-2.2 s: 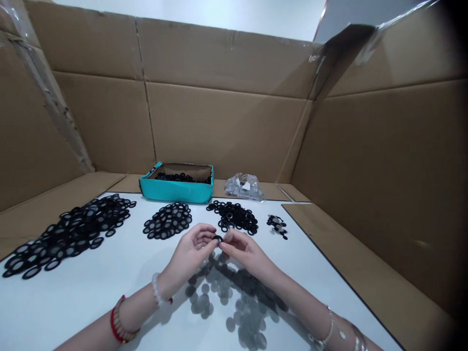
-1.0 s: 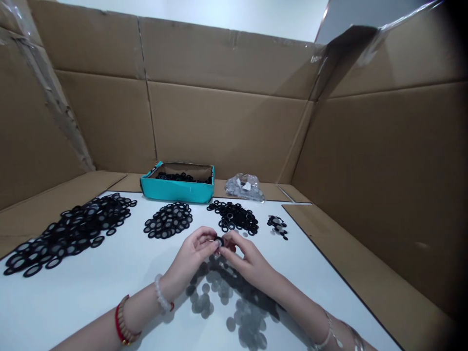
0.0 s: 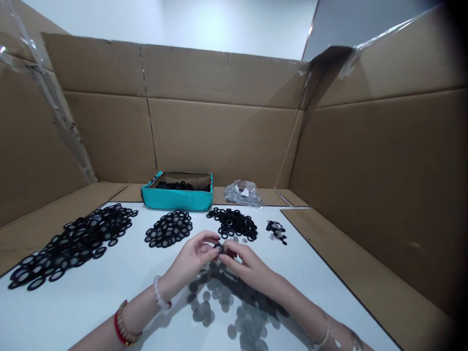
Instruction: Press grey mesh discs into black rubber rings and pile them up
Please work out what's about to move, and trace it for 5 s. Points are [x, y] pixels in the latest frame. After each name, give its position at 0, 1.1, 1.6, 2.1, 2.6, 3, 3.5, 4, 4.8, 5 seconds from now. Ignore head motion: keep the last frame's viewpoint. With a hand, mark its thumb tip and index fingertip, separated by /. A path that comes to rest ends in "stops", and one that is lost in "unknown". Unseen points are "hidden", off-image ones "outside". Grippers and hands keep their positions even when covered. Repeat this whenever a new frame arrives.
left hand: [221, 247]/[221, 239] [221, 250]/[221, 246] [222, 253]/[222, 249] [221, 252]/[220, 248] [222, 254]/[222, 248] [221, 256]/[220, 251] [222, 246]/[226, 246] [218, 246]/[223, 248] [221, 256]/[226, 249] [222, 248]/[224, 241]
right hand: [221, 256]/[226, 264] [223, 253]/[233, 264] [222, 254]/[235, 267] [223, 253]/[236, 264] [220, 256]/[230, 267] [219, 254]/[233, 269] [224, 245]/[225, 263] [225, 246]/[228, 257] [225, 248]/[224, 246] [222, 251]/[223, 248]

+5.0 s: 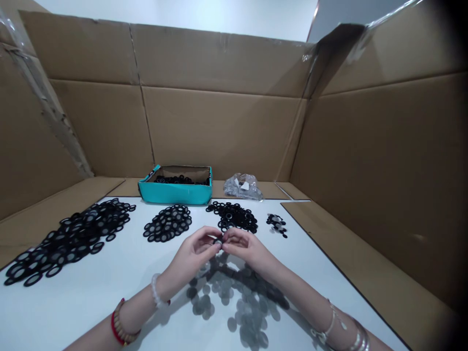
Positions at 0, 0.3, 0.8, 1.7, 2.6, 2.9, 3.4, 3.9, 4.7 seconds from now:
left hand: [221, 243]/[223, 236] [221, 245]/[219, 239] [221, 247]/[219, 241] [220, 245]/[217, 241] [218, 237]/[220, 234] [210, 235]/[214, 233] [173, 214]/[177, 208] [207, 208]/[211, 210] [219, 211]/[219, 212]
right hand: [222, 246]/[223, 243] [220, 249]/[222, 252] [222, 247]/[226, 257] [222, 246]/[230, 256] [227, 234]/[226, 247] [223, 243]/[220, 248] [225, 284]/[214, 275] [230, 271]/[220, 269] [232, 259]/[225, 262]

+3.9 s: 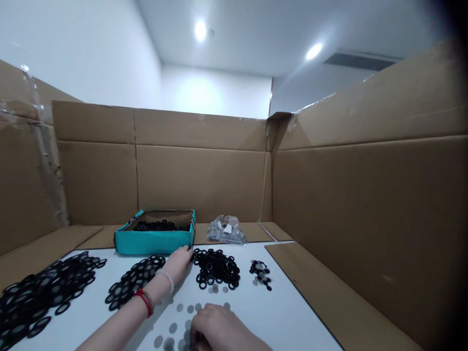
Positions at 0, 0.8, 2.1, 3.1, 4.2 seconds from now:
black rubber ring: hidden [198, 258] [187, 293] [193, 298] [193, 295]
grey mesh disc: hidden hidden [195, 322] [193, 300] [193, 297]
left hand: [188, 258]/[192, 260] [199, 261]/[199, 263] [191, 292]/[190, 290] [194, 296]/[193, 287] [193, 295]/[191, 285]
right hand: [204, 348]/[192, 346] [206, 326]/[197, 332] [195, 318]/[198, 325] [192, 299]/[203, 311] [193, 302]/[198, 309]

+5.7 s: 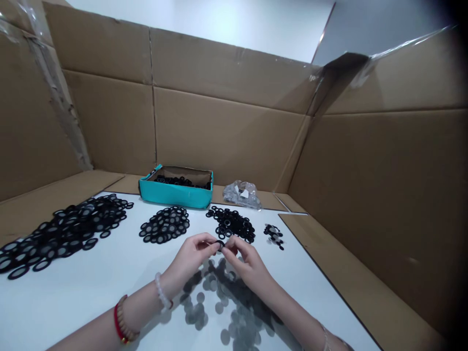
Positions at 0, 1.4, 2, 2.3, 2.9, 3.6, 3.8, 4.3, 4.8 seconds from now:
black rubber ring: [220, 244] [222, 244] [221, 252] [223, 247] [222, 247] [221, 254] [221, 250] stops
grey mesh disc: [220, 245] [222, 245] [222, 247] [223, 247] [222, 251] [221, 255] [221, 250] stops
left hand: [222, 245]/[221, 250] [224, 244]/[225, 243] [216, 251]/[220, 259] [224, 246]/[224, 249] [223, 248]/[222, 252] [227, 246]/[227, 259] [225, 243]/[225, 251] [223, 245]/[224, 248] [222, 242]/[223, 246]
right hand: [224, 248]/[230, 257] [224, 248]/[229, 259] [225, 253]/[229, 267] [225, 250]/[226, 260] [225, 250]/[233, 262] [225, 250]/[230, 261] [226, 247]/[231, 260] stops

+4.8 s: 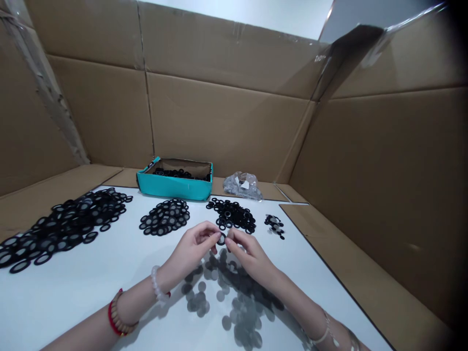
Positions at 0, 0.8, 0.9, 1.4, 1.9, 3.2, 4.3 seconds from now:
left hand: [222, 234]/[223, 238] [225, 237]/[225, 245] [224, 238]/[224, 247] [223, 237]/[223, 243] [225, 241]/[225, 252] [218, 241]/[222, 245] [225, 239]/[223, 246]
right hand: [227, 238]/[233, 253] [226, 240]/[230, 250] [225, 240]/[230, 250] [227, 239]/[231, 250] [228, 241]/[231, 241] [227, 243]/[238, 231] [227, 243]/[236, 234]

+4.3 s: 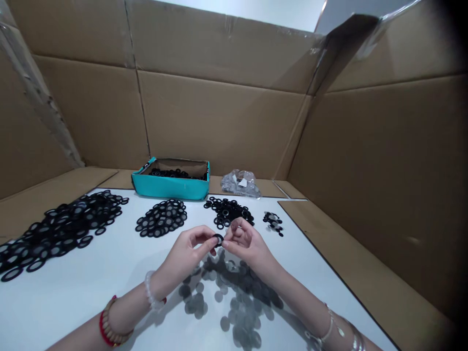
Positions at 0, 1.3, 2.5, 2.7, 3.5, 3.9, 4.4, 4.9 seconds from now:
black rubber ring: [218, 240] [175, 203] hidden hidden hidden hidden hidden hidden
left hand: [222, 239]/[220, 246] [182, 205]/[182, 206] [213, 246]/[217, 239] [218, 248]/[220, 243] [218, 244]/[221, 235] [215, 244]/[217, 234] [213, 237]/[208, 231] [218, 248]/[218, 234]
right hand: [223, 243]/[233, 233] [226, 261]/[224, 246] [223, 246]/[221, 247] [222, 239]/[221, 240] [215, 244]/[219, 241] [214, 245]/[216, 241] [218, 248]/[217, 250] [216, 239]/[223, 249]

